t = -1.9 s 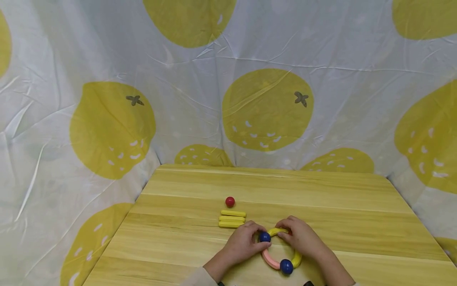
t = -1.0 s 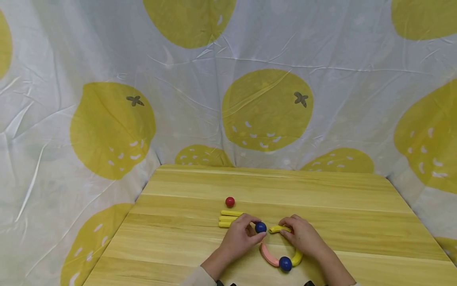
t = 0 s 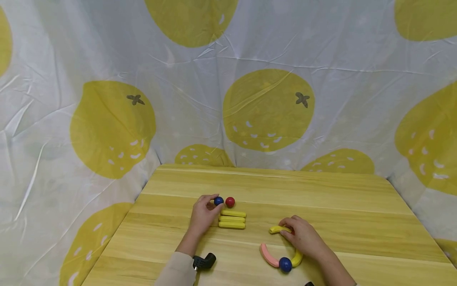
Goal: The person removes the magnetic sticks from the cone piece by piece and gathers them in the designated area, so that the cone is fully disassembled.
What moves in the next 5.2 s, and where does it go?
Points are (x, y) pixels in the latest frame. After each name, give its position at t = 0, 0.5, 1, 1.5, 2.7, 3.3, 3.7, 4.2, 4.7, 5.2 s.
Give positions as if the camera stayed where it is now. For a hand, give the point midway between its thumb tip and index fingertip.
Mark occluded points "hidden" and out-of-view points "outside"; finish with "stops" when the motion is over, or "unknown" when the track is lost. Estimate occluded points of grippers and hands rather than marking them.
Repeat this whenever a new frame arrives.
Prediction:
blue magnetic ball: (285, 265) (285, 265) (285, 265) (285, 265) (280, 262) (268, 240) (264, 240) (265, 232) stops
red magnetic ball: hidden hidden hidden hidden hidden (299, 246) (293, 249) (292, 250) stops
yellow curved magnetic stick: (281, 229) (281, 228) (281, 229) (281, 229) (286, 229) (295, 228) (295, 230) (293, 231) (290, 233) (291, 227)
yellow curved magnetic stick: (298, 257) (298, 257) (298, 257) (298, 257) (297, 260) (283, 254) (279, 252) (277, 251) (280, 252) (279, 254)
pink curved magnetic stick: (267, 257) (267, 257) (267, 257) (267, 257) (266, 249) (268, 225) stops
left hand: (216, 201) (215, 200) (215, 201) (216, 201) (215, 197) (250, 218) (272, 247) (279, 251) (289, 252) (289, 253)
right hand: (275, 232) (275, 231) (275, 231) (275, 231) (281, 232) (289, 230) (288, 231) (286, 233) (284, 236) (285, 229)

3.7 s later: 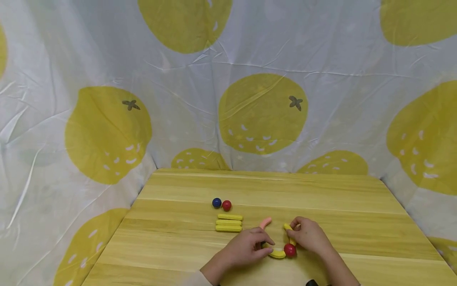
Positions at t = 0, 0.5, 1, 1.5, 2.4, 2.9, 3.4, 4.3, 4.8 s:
red magnetic ball: (290, 250) (289, 252) (288, 253) (287, 254) (289, 260) (289, 262) (283, 273) stops
yellow curved magnetic stick: (291, 231) (289, 233) (286, 234) (287, 229) (309, 219) stops
yellow curved magnetic stick: (276, 254) (274, 253) (276, 254) (276, 256) (277, 259) (276, 259) (269, 262) stops
pink curved magnetic stick: (264, 222) (266, 222) (263, 225) (265, 224) (271, 225) (276, 226) (281, 235) (283, 235) (284, 233)
left hand: (268, 249) (276, 253) (286, 254) (286, 255) (288, 262) (287, 264) (270, 241) stops
right hand: (284, 232) (283, 234) (280, 238) (282, 231) (305, 221) (289, 224) (277, 235) (275, 239) (278, 235)

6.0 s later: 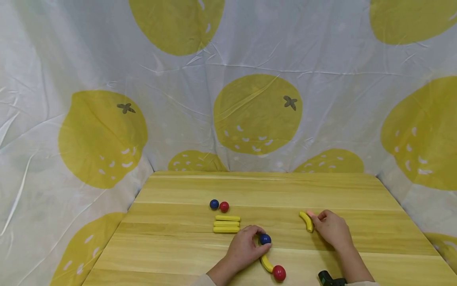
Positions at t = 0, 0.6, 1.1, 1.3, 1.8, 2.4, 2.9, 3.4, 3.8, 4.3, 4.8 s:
blue magnetic ball: (265, 240) (265, 240) (264, 237) (263, 237) (261, 234) (260, 233) (259, 230) (231, 202) (202, 197) (203, 205) (203, 206)
red magnetic ball: (279, 273) (279, 273) (288, 263) (291, 256) (287, 237) (286, 240) stops
yellow curved magnetic stick: (266, 263) (266, 263) (271, 257) (273, 254) (273, 249) (272, 247) (272, 245) (271, 244) (271, 244) (271, 242) (270, 240)
left hand: (265, 242) (265, 239) (264, 237) (263, 236) (261, 233) (260, 230) (256, 225) (228, 202) (199, 195) (198, 203) (199, 204)
right hand: (312, 220) (311, 220) (308, 216) (293, 222) (271, 244) (269, 250) (269, 250) (269, 249) (268, 249) (267, 246) (267, 242)

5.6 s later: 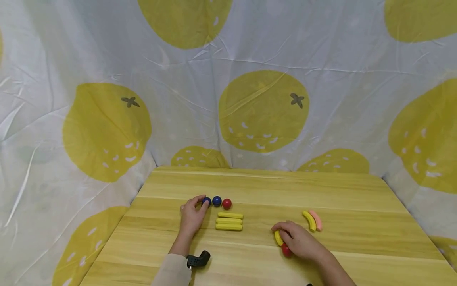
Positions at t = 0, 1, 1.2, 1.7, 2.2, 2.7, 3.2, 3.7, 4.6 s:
red magnetic ball: (287, 249) (268, 240) (267, 238) (266, 241) (265, 240) (264, 243) (264, 244) (265, 241) (228, 207)
yellow curved magnetic stick: (278, 238) (283, 238) (282, 236) (281, 238) (279, 239) (279, 241) (279, 241) (279, 237) (318, 213)
left hand: (202, 200) (200, 198) (201, 194) (244, 212) (265, 241) (265, 246) (264, 247) (263, 244) (228, 209)
right hand: (270, 233) (276, 241) (274, 241) (273, 242) (271, 244) (272, 247) (272, 245) (273, 242) (311, 217)

